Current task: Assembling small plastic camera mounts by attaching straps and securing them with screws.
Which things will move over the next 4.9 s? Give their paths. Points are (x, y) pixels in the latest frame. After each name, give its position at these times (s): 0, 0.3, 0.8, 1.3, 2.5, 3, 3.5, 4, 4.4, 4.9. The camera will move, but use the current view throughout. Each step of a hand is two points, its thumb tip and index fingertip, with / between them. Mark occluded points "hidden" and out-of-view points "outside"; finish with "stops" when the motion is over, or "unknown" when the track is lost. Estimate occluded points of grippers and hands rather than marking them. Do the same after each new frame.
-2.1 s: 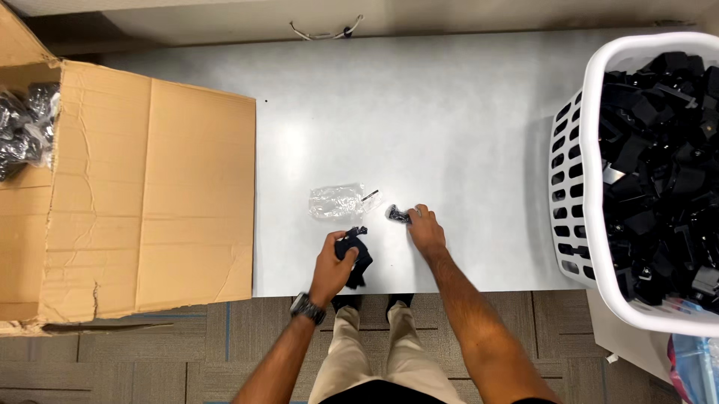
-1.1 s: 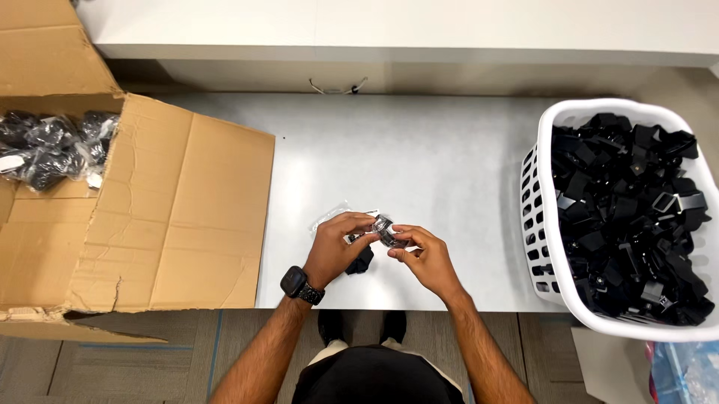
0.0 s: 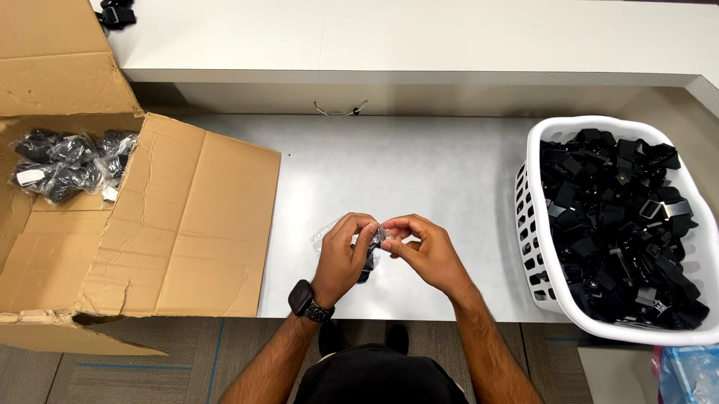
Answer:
black plastic phone clamp: (375, 242) (385, 260) (377, 240) hidden (389, 238) (384, 245) (376, 252) (368, 241) stops
clear plastic clamp bag: (377, 239) (383, 252) (379, 232) (393, 215) (394, 231) (387, 239) (377, 251) (368, 236) stops
left hand: (370, 223)/(375, 227) (371, 226)/(375, 233) (377, 226)/(372, 235) (394, 227)/(393, 226) (394, 227)/(392, 225) (384, 234)/(382, 234) (379, 231)/(373, 238) (362, 214)/(361, 233) (356, 211)/(356, 227) (365, 229)/(358, 232)
right hand: (384, 243)/(385, 225) (388, 228)/(385, 223) (379, 237)/(389, 226) (396, 223)/(396, 212) (407, 224)/(402, 221) (395, 231)/(389, 228) (386, 235)/(390, 240) (371, 230)/(372, 243) (377, 220)/(373, 232) (372, 227)/(365, 225)

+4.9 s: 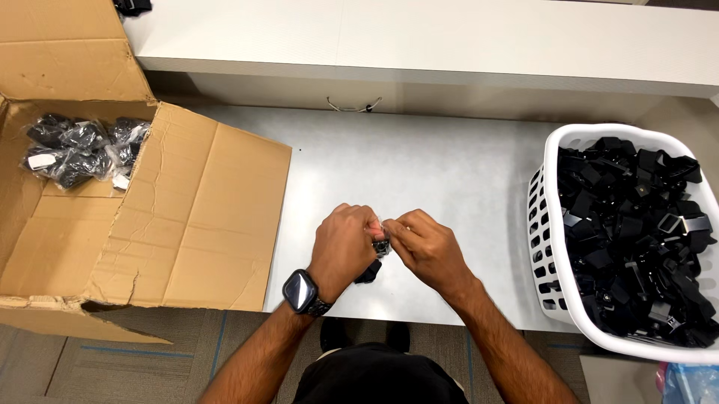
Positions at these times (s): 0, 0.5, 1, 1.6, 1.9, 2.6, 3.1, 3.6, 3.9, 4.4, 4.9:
black plastic phone clamp: (381, 246) (385, 236) (384, 230) (376, 247) (379, 244) (381, 247) (382, 246) (384, 245) (377, 257) (377, 233) (376, 251)
clear plastic clamp bag: (381, 241) (386, 230) (384, 227) (377, 243) (380, 239) (382, 240) (381, 238) (384, 239) (376, 250) (376, 227) (375, 243)
left hand: (381, 234)/(374, 237) (378, 207)/(379, 226) (381, 216)/(382, 215) (380, 217)/(384, 224) (379, 214)/(374, 226) (371, 213)/(377, 224) (371, 211)/(372, 214) (369, 213)/(373, 214) (363, 214)/(363, 227) (373, 215)/(372, 219) (365, 208)/(365, 223)
right hand: (389, 233)/(381, 230) (391, 218)/(384, 218) (389, 217)/(383, 208) (387, 222)/(387, 223) (383, 227)/(395, 241) (383, 228)/(381, 243) (402, 208)/(394, 196) (387, 221)/(386, 216) (388, 228)/(386, 234) (390, 217)/(381, 213) (374, 226)/(368, 222)

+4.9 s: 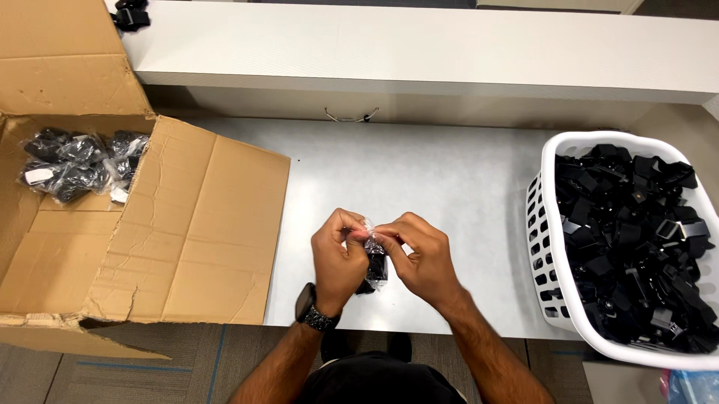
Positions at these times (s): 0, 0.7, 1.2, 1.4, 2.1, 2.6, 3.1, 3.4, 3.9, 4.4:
black plastic phone clamp: (375, 261) (380, 233) (377, 222) (374, 227) (349, 226) (368, 234) (418, 227) (436, 227) (456, 221) (443, 253)
clear plastic clamp bag: (374, 254) (377, 227) (377, 221) (374, 225) (343, 225) (365, 240) (389, 234) (411, 249) (406, 264) (397, 254)
left hand: (364, 218)/(364, 233) (349, 208)/(354, 212) (371, 220)/(370, 222) (362, 220)/(358, 222) (313, 205)/(312, 214) (341, 209)/(340, 214) (365, 235)/(363, 239) (400, 266)/(392, 265) (374, 253)/(370, 250) (368, 243)/(366, 242)
right hand: (373, 236)/(367, 232) (399, 213)/(395, 208) (385, 218)/(396, 208) (395, 213)/(398, 217) (409, 235)/(417, 204) (366, 240)/(371, 222) (416, 225)/(428, 221) (429, 225)/(440, 221) (456, 218)/(467, 229) (442, 252)/(457, 253)

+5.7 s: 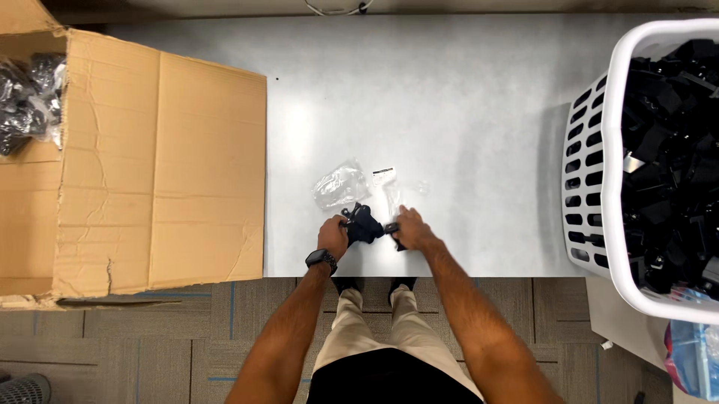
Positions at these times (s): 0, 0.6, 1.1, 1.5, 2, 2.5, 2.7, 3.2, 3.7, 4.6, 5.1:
black head strap with mount: (361, 224) (358, 292) outside (373, 397) hidden hidden hidden hidden hidden hidden hidden
black plastic phone clamp: (395, 235) (402, 246) (401, 263) (391, 300) (464, 261) (461, 251) (464, 255) (413, 242) (405, 250) (399, 251) (405, 260)
left hand: (343, 227)/(345, 221) (338, 226)/(345, 225) (360, 230)/(353, 219) (352, 222)/(365, 218) (344, 249)/(337, 237) (363, 263)/(351, 246) (380, 273)/(357, 250) (383, 275)/(361, 251) (391, 292)/(377, 252) (387, 256)/(368, 250) (391, 262)/(372, 250)
right hand: (389, 237)/(393, 221) (401, 238)/(400, 236) (394, 266)/(402, 254) (382, 300)/(386, 289) (454, 263)/(453, 249) (459, 259)/(432, 220) (473, 255)/(442, 234) (413, 265)/(406, 231) (417, 252)/(401, 234) (403, 263)/(396, 242) (413, 271)/(402, 248)

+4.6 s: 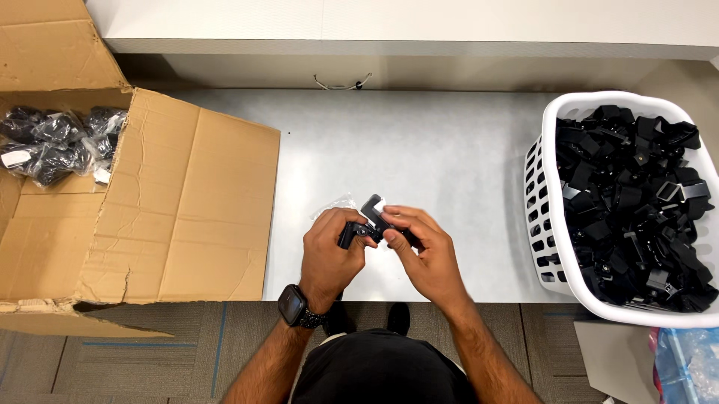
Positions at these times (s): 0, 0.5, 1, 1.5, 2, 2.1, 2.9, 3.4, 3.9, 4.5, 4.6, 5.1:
black head strap with mount: (353, 235) (353, 235) (358, 242) (340, 237) (357, 242) (357, 244) (355, 253) (353, 241) (349, 236) (367, 228) (365, 239) (376, 275)
black plastic phone clamp: (386, 221) (391, 229) (401, 239) (381, 223) (399, 241) (400, 242) (385, 219) (394, 233) (383, 218) (402, 211) (396, 214) (415, 230)
left hand: (378, 231)/(364, 225) (381, 237)/(367, 226) (388, 248)/(373, 235) (373, 236)/(355, 228) (387, 245)/(370, 235) (388, 249)/(373, 237) (377, 235)/(369, 225) (378, 245)/(367, 233) (386, 239)/(364, 218) (387, 249)/(339, 211) (389, 251)/(361, 210) (367, 290)/(391, 234)
right hand: (389, 228)/(385, 216) (398, 238)/(388, 219) (383, 228)/(379, 211) (394, 246)/(389, 235) (383, 230)/(401, 213) (380, 229)/(382, 203) (393, 249)/(391, 213) (381, 258)/(382, 234) (387, 230)/(385, 233) (409, 213)/(400, 214) (405, 217)/(403, 214) (405, 242)/(398, 213)

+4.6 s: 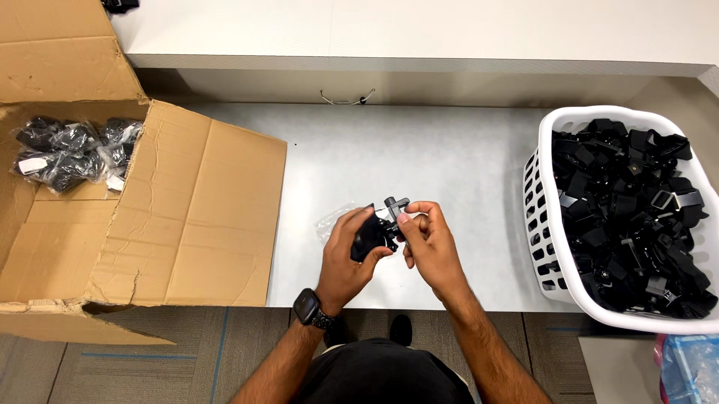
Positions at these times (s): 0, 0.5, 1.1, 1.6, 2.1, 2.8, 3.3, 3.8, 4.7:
black head strap with mount: (368, 236) (378, 269) (386, 259) (379, 263) (378, 249) (366, 227) (380, 223) (387, 226) (538, 252)
black plastic phone clamp: (398, 213) (416, 226) (426, 212) (411, 251) (405, 253) (410, 238) (414, 239) (415, 232) (573, 264)
left hand: (391, 247)/(365, 208) (370, 284)/(393, 232) (378, 268)/(393, 220) (389, 239)/(404, 256) (389, 237)/(397, 231) (399, 246)/(383, 229) (407, 246)/(399, 234) (410, 234)/(407, 228) (536, 281)/(536, 249)
right hand: (406, 215)/(404, 213) (406, 238)/(400, 210) (414, 219)/(415, 211) (402, 241)/(398, 226) (397, 256)/(391, 237) (392, 258)/(394, 236) (402, 239)/(404, 243) (459, 241)/(419, 231) (544, 258)/(552, 240)

